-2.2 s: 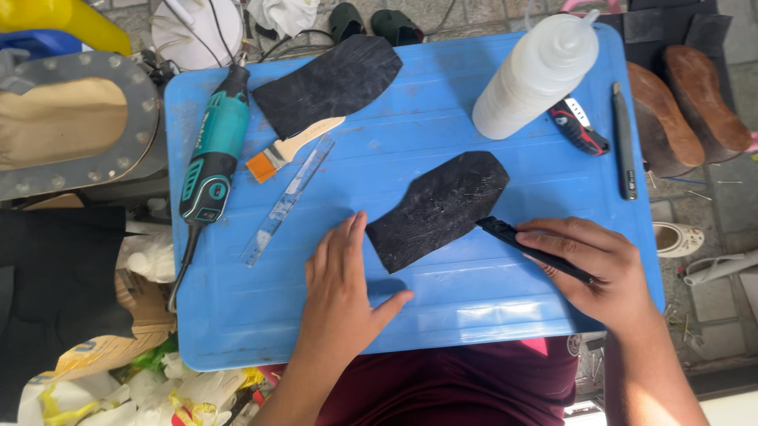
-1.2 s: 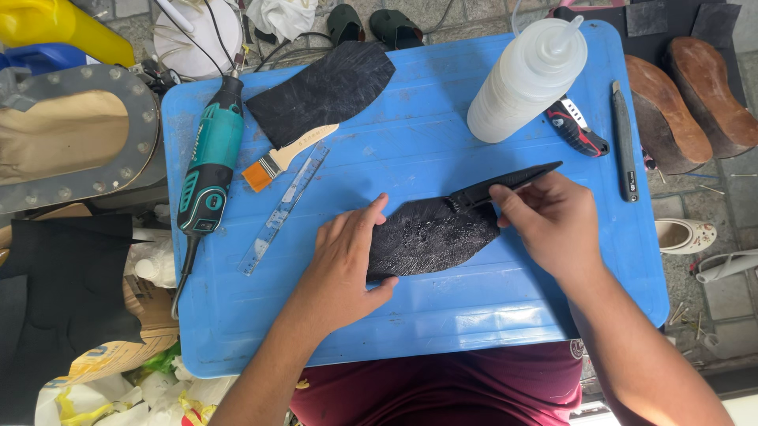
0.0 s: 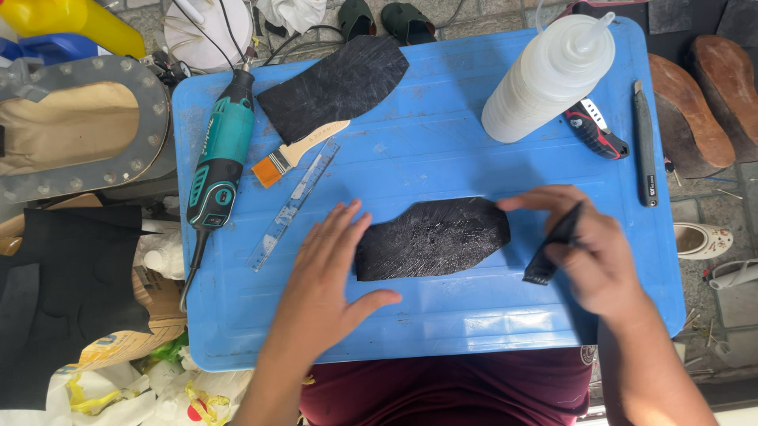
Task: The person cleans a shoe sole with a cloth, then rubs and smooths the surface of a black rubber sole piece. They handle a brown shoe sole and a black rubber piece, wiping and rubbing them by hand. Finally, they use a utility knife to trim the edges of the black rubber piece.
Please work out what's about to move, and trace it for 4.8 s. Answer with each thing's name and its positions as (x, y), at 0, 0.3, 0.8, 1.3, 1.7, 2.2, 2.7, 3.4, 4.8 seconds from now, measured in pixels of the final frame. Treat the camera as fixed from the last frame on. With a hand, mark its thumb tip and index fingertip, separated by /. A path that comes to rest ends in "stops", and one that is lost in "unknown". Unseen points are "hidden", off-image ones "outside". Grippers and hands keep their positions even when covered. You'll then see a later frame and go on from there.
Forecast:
black rubber sole piece: (432, 239) (432, 239) (444, 234) (422, 238) (418, 84) (450, 84) (436, 112) stops
black tapered glue spreader: (554, 244) (600, 214) (560, 219) (594, 219) (575, 221) (578, 215) (511, 244) (218, 291) (406, 262)
white cloth with yellow stains: hidden hidden hidden hidden hidden hidden hidden (140, 419) (343, 300)
left hand: (401, 297)/(367, 214) (457, 292)/(445, 198) (460, 281)/(449, 186) (444, 281)/(417, 178) (449, 123)/(394, 14) (485, 134)/(449, 20) (180, 317)/(172, 302) (153, 401)/(147, 400) (331, 295)/(337, 265)
right hand: (553, 257)/(561, 251) (601, 211)/(595, 211) (553, 216)/(555, 211) (595, 211)/(624, 211) (577, 218)/(613, 197) (600, 208)/(608, 192) (523, 244)/(537, 243) (233, 289)/(217, 279) (394, 269)/(383, 251)

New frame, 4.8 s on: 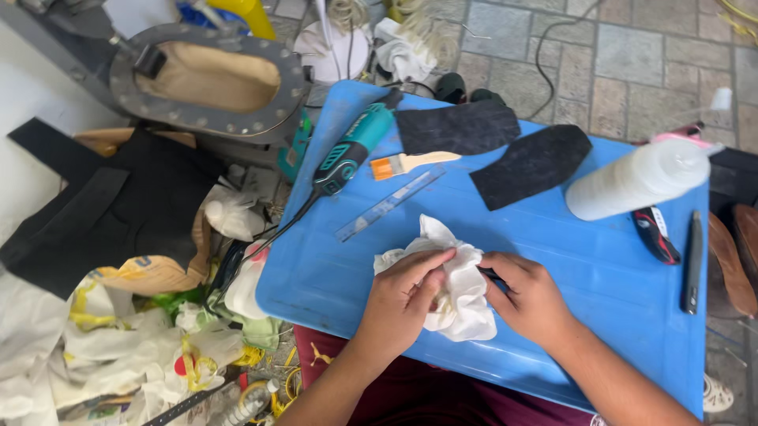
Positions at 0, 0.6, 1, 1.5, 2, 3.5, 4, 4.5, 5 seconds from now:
black tapered glue spreader: (495, 278) hidden hidden hidden (558, 260) (559, 264) (547, 283) (514, 294) (522, 293)
white cloth with yellow stains: (448, 284) (525, 329) (538, 298) (541, 313) (537, 250) (546, 249) (529, 275) (164, 304) (232, 309)
left hand: (441, 276)/(450, 255) (527, 295)/(528, 287) (524, 273)/(520, 264) (540, 283)/(540, 289) (509, 232)/(513, 220) (534, 249)/(531, 221) (503, 255)/(541, 245) (176, 306)/(135, 274) (353, 230)/(338, 201)
right hand: (480, 281)/(478, 262) (530, 308)/(531, 277) (545, 287)/(549, 265) (556, 295)/(550, 285) (563, 257)/(552, 252) (554, 257)/(549, 242) (532, 276)/(526, 274) (522, 303)/(518, 286) (537, 272)/(563, 272)

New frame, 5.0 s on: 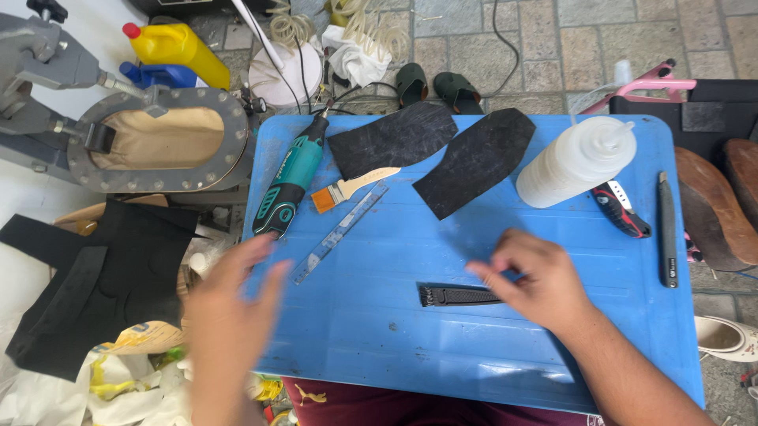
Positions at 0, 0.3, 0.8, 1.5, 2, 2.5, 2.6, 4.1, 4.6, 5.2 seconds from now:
black tapered glue spreader: (464, 296) (464, 296) (464, 296) (464, 296) (464, 296) (464, 296) (464, 296) (464, 296) (469, 310) (738, 373)
white cloth with yellow stains: (179, 371) (203, 371) stops
translucent white squeeze bottle: (576, 162) (576, 162) (562, 182) (557, 194) (585, 199) outside outside (670, 424) stops
left hand: (281, 272)/(261, 246) (481, 223)/(443, 162) (507, 151)/(507, 109) (539, 131)/(547, 122) (581, 158)/(606, 99) (578, 266)/(590, 209) (561, 268)/(577, 205) (421, 146)/(418, 139) (458, 221)/(432, 197) (408, 228)/(397, 188)
right hand: (480, 269)/(505, 265) (554, 204)/(666, 166) (539, 218)/(591, 149) (547, 238)/(578, 156) (573, 238)/(609, 161) outside outside (755, 386)/outside (511, 319)/(522, 306) outside

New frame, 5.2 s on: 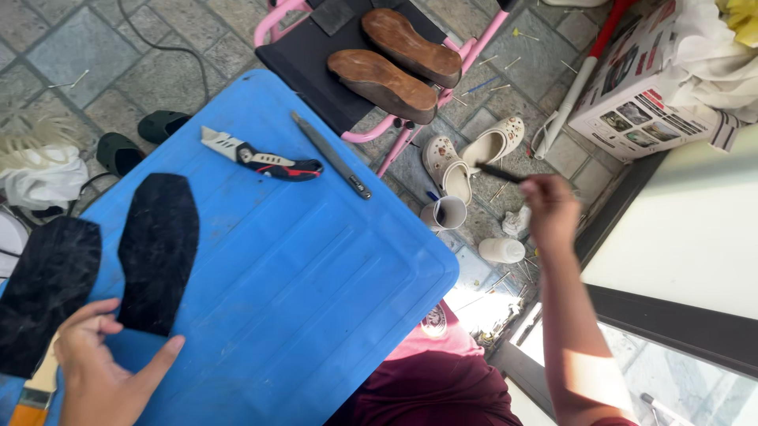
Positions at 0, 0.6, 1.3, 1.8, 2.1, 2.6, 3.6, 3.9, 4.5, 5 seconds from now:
brown-soled shoe: (381, 84) (381, 84) (381, 84) (381, 84) (381, 84) (384, 57) (147, 375) (186, 335) (219, 396) (229, 349)
left hand: (174, 340)/(113, 330) (201, 318)/(139, 305) (88, 304)/outside (105, 305)/outside (64, 317)/outside (74, 377)/(20, 363) outside/(18, 318) (95, 418)/outside (14, 391)/outside (108, 396)/outside
right hand: (526, 187)/(529, 186) (460, 201)/(462, 185) (213, 230)/(184, 194) (180, 185)/(174, 160) (337, 85)/(343, 47) (407, 90)/(432, 60) (205, 317)/(191, 346) (221, 315)/(205, 329) (225, 376)/(217, 377) (239, 335)/(231, 339)

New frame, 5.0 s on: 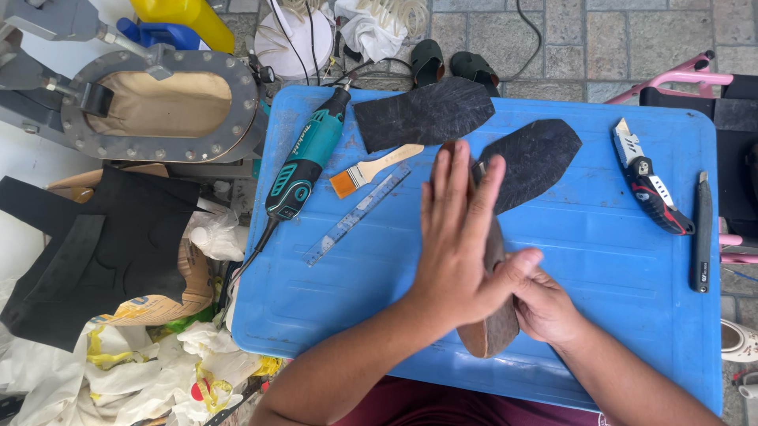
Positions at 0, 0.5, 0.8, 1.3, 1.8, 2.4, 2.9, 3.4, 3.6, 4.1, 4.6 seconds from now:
brown-soled shoe: (486, 270) (478, 280) (486, 290) (494, 267) (457, 266) (486, 268) (475, 266) (477, 305) (462, 276) (448, 274) (439, 264)
left hand: (529, 246)/(483, 157) (485, 207)/(433, 141) (484, 211)/(439, 136) (396, 195)/(448, 141) (387, 176)/(442, 161) (415, 202)/(484, 158) (416, 199)/(456, 153) (464, 209)/(507, 179) (436, 190)/(485, 165) (422, 174)/(467, 149) (410, 172)/(461, 156)
right hand: (503, 270)/(473, 261) (502, 277)/(474, 272) (508, 286)/(481, 288) (539, 265)/(471, 238) (513, 279)/(493, 254) (491, 286)/(513, 202) (485, 348)/(496, 236) (502, 264)/(519, 160) (470, 314)/(488, 206) (450, 292)/(468, 177) (440, 322)/(460, 207)

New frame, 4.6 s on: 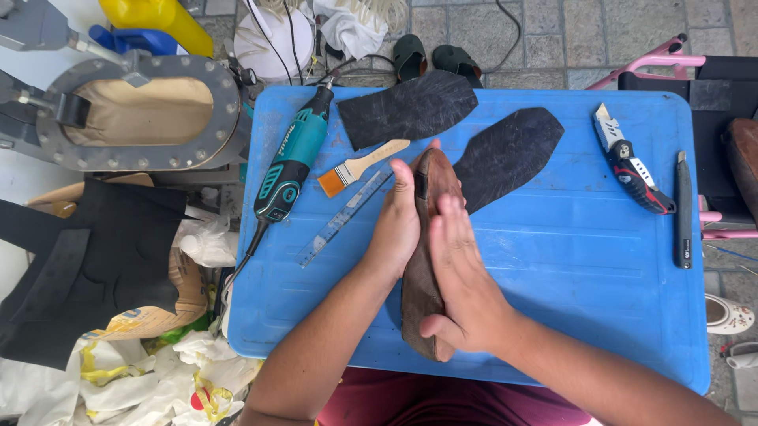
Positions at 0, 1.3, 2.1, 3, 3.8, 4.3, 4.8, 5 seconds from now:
brown-soled shoe: (429, 254) (457, 246) outside (709, 184) stops
brown-soled shoe: (744, 163) (744, 163) (744, 163) outside (428, 271) (403, 278) (415, 274) (425, 278)
left hand: (396, 164)/(446, 147) (476, 216)/(423, 145) (417, 175)/(413, 182) (427, 183)/(422, 175) (513, 269)/(486, 188) (486, 251)/(440, 188) (469, 210)/(441, 168) (412, 180)/(392, 156)
right hand: (432, 309)/(446, 196) (462, 319)/(500, 247) outside (751, 209)/outside (470, 315)/(473, 254) (448, 313)/(450, 256) (451, 315)/(466, 258) (456, 316)/(471, 260)

